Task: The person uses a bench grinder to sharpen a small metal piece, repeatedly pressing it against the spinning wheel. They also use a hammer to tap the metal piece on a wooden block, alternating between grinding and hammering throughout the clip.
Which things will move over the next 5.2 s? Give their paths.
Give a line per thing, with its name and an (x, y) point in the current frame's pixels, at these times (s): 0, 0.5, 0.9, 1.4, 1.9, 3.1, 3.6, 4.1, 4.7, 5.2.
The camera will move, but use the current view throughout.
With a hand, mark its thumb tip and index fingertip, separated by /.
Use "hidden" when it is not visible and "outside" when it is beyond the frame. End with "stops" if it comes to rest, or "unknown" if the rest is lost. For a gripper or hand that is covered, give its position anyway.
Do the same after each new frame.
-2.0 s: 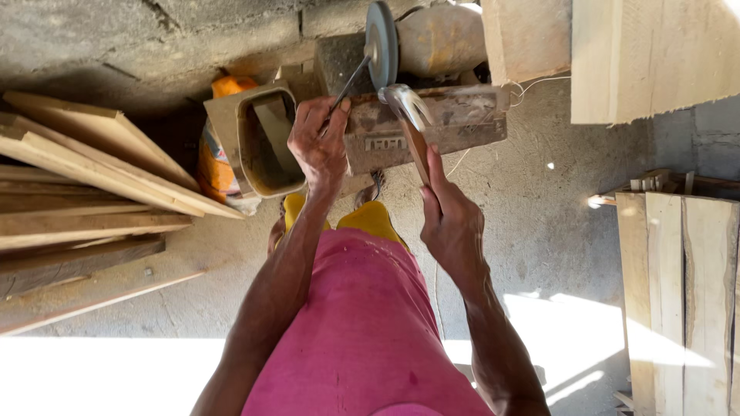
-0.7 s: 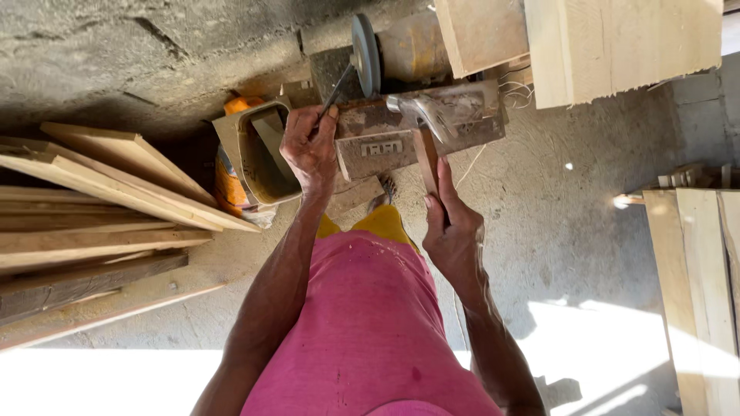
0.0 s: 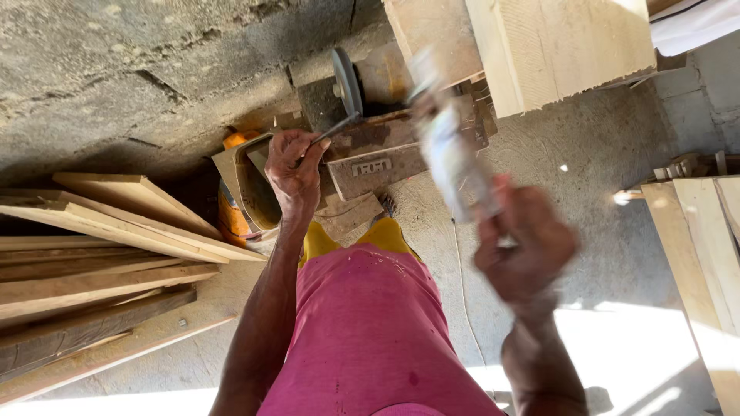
claw hammer with wooden handle: (460, 173) (649, 90) (646, 102) stops
slotted metal planer blade: (335, 127) (345, 118) (344, 118) (344, 112) (368, 113) (374, 115) (382, 113) (363, 118) (341, 123) (332, 124)
left hand: (324, 141)/(318, 135) (330, 132)/(322, 123) (322, 124)/(320, 120) (323, 117)/(311, 116) (347, 115)/(338, 118) (348, 115)/(342, 119) (358, 116)/(350, 116) (339, 119)/(332, 122) (324, 127)/(312, 128) (308, 126)/(302, 129)
right hand: (487, 203)/(495, 171) (598, 82)/(586, 84) (378, 113)/(382, 108) (373, 107)/(375, 107) (396, 108)/(395, 109) (400, 110)/(401, 113) (412, 108)/(413, 109) (388, 112)/(392, 115) (371, 116)/(370, 119) (356, 113)/(359, 117)

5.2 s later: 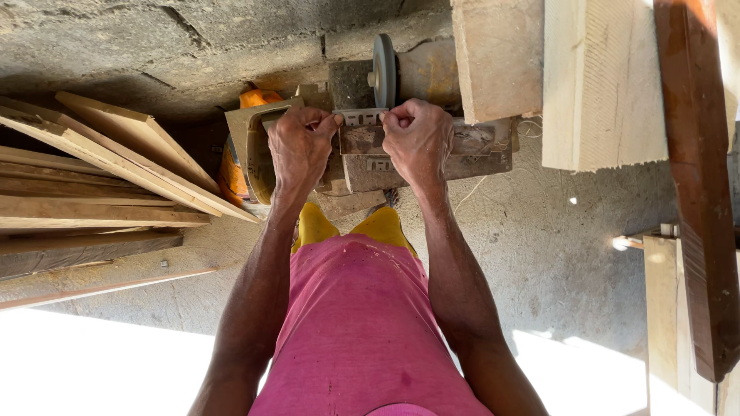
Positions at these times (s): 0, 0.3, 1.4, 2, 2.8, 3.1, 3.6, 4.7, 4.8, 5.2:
claw hammer with wooden handle: (697, 162) (697, 162) hidden hidden hidden hidden hidden hidden hidden (585, 126)
slotted metal planer blade: (361, 118) (341, 126) (262, 181) (256, 192) (325, 139) (337, 109) (336, 104) hidden hidden hidden
slotted metal planer blade: (380, 164) (357, 169) (261, 188) (254, 198) (396, 166) hidden hidden (399, 150) stops
left hand: (336, 115)/(328, 116) (316, 133)/(303, 131) (237, 186)/(229, 185) (236, 196)/(228, 194) (338, 130)/(332, 126) (353, 111)/(347, 112) (346, 109)/(340, 99) (362, 113)/(366, 106) (363, 111)/(370, 107) (372, 126)/(378, 117)
right hand: (389, 111)/(391, 117) (373, 131)/(377, 127) (291, 180)/(295, 176) (285, 190)/(287, 187) (411, 171)/(415, 167) (412, 154)/(417, 155) (457, 169)/(447, 169) unknown

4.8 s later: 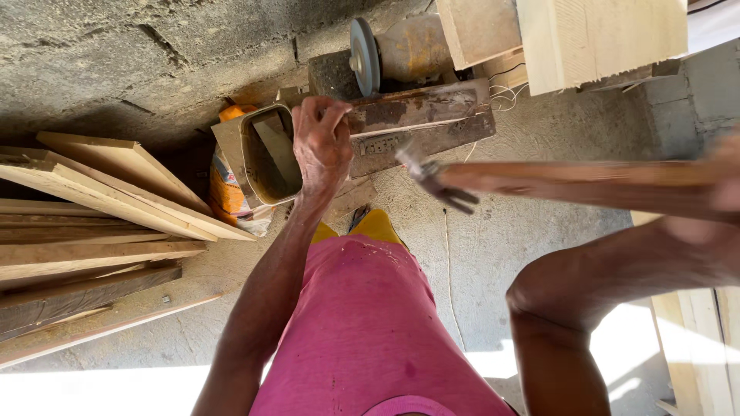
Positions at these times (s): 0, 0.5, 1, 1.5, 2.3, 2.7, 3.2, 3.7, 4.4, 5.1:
claw hammer with wooden handle: hidden (553, 84) (416, 60) (231, 60) (366, 47) (456, 91) (488, 99) (517, 147) (545, 193) (532, 231)
left hand: (340, 112)/(346, 107) (352, 125)/(356, 115) (359, 130)/(368, 107) (366, 137)/(368, 116) (354, 131)/(354, 106) (351, 126)/(352, 99) (343, 118)/(348, 93) (360, 113)/(367, 92) (360, 111)/(361, 106) (369, 114)/(370, 108)

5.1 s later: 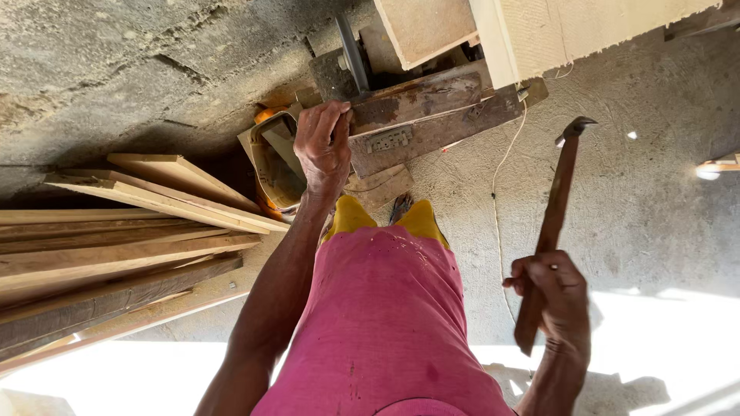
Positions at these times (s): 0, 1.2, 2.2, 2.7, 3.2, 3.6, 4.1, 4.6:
claw hammer with wooden handle: (553, 225) (426, 177) (421, 164) (419, 174) (427, 169) (406, 175) (606, 109) outside
left hand: (345, 110)/(343, 104) (346, 105)/(308, 86) (345, 109)/(339, 104) (336, 112)/(334, 108) (334, 114)/(330, 108) (334, 118)/(331, 113) (323, 148)/(323, 140) (323, 176)/(322, 168)
right hand: (538, 260)/(533, 256) (452, 212)/(459, 177) (456, 216)/(464, 182) (449, 214)/(455, 180) (446, 215)/(456, 183) (434, 222)/(443, 190) (599, 129)/(639, 97) (443, 157)/(443, 149)

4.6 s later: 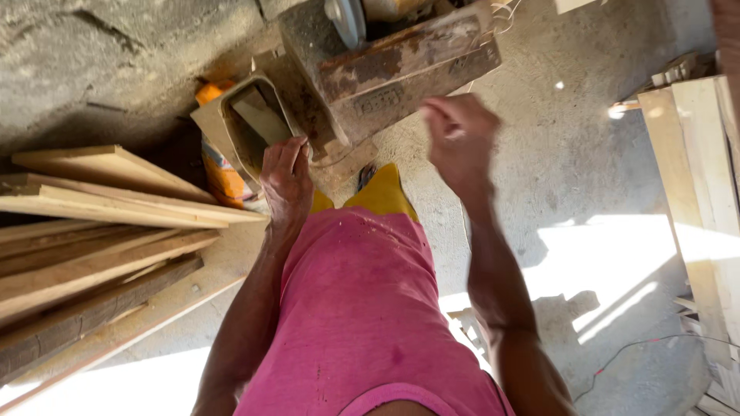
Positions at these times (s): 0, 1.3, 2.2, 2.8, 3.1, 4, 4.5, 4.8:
slotted metal planer blade: hidden (211, 152) (249, 74) (300, 51) (314, 48) (312, 37) stops
left hand: (303, 149)/(302, 140) (193, 168)/(192, 154) (234, 97)/(225, 78) (258, 74)/(251, 58) (277, 64)/(266, 53) (279, 55)/(271, 49) (282, 43)/(277, 50) (285, 47)/(278, 55)
right hand: (436, 108)/(435, 99) (233, 153)/(238, 157) (290, 65)/(281, 58) (348, 44)/(347, 27) (357, 50)/(360, 34) (348, 29)/(350, 26) (341, 24)/(349, 25) (339, 22)/(349, 26)

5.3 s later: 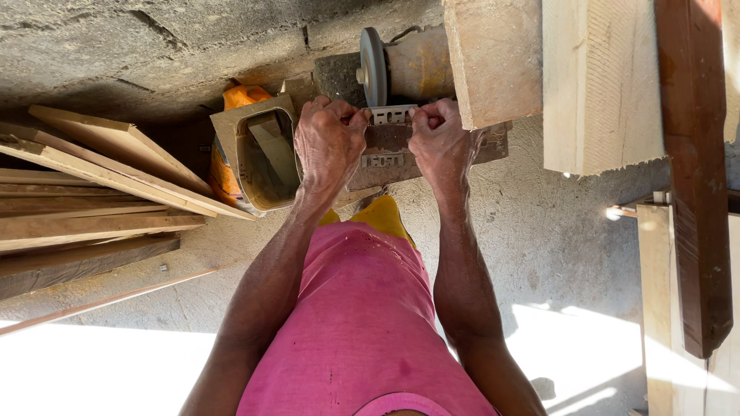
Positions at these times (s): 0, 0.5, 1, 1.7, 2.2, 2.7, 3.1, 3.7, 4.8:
claw hammer with wooden handle: (696, 150) (696, 150) (696, 150) (696, 150) (696, 150) (696, 150) (696, 150) (696, 150) (599, 281)
slotted metal planer blade: (391, 116) (356, 118) (371, 115) (406, 115) (355, 118) (364, 116) (374, 118) (385, 112) hidden
left hand: (363, 115)/(352, 117) (327, 115)/(318, 117) (345, 116)/(333, 119) (377, 117)/(369, 115) (330, 117)/(320, 120) (337, 115)/(327, 120) (351, 118)/(340, 121) (363, 109)/(353, 104) (416, 184)/(435, 164)
right hand: (416, 112)/(419, 120) (380, 116)/(387, 122) (393, 115)/(400, 122) (428, 113)/(431, 120) (381, 115)/(387, 122) (389, 114)/(395, 120) (397, 118)/(404, 124) (417, 106)/(418, 113) (550, 286)/(533, 269)

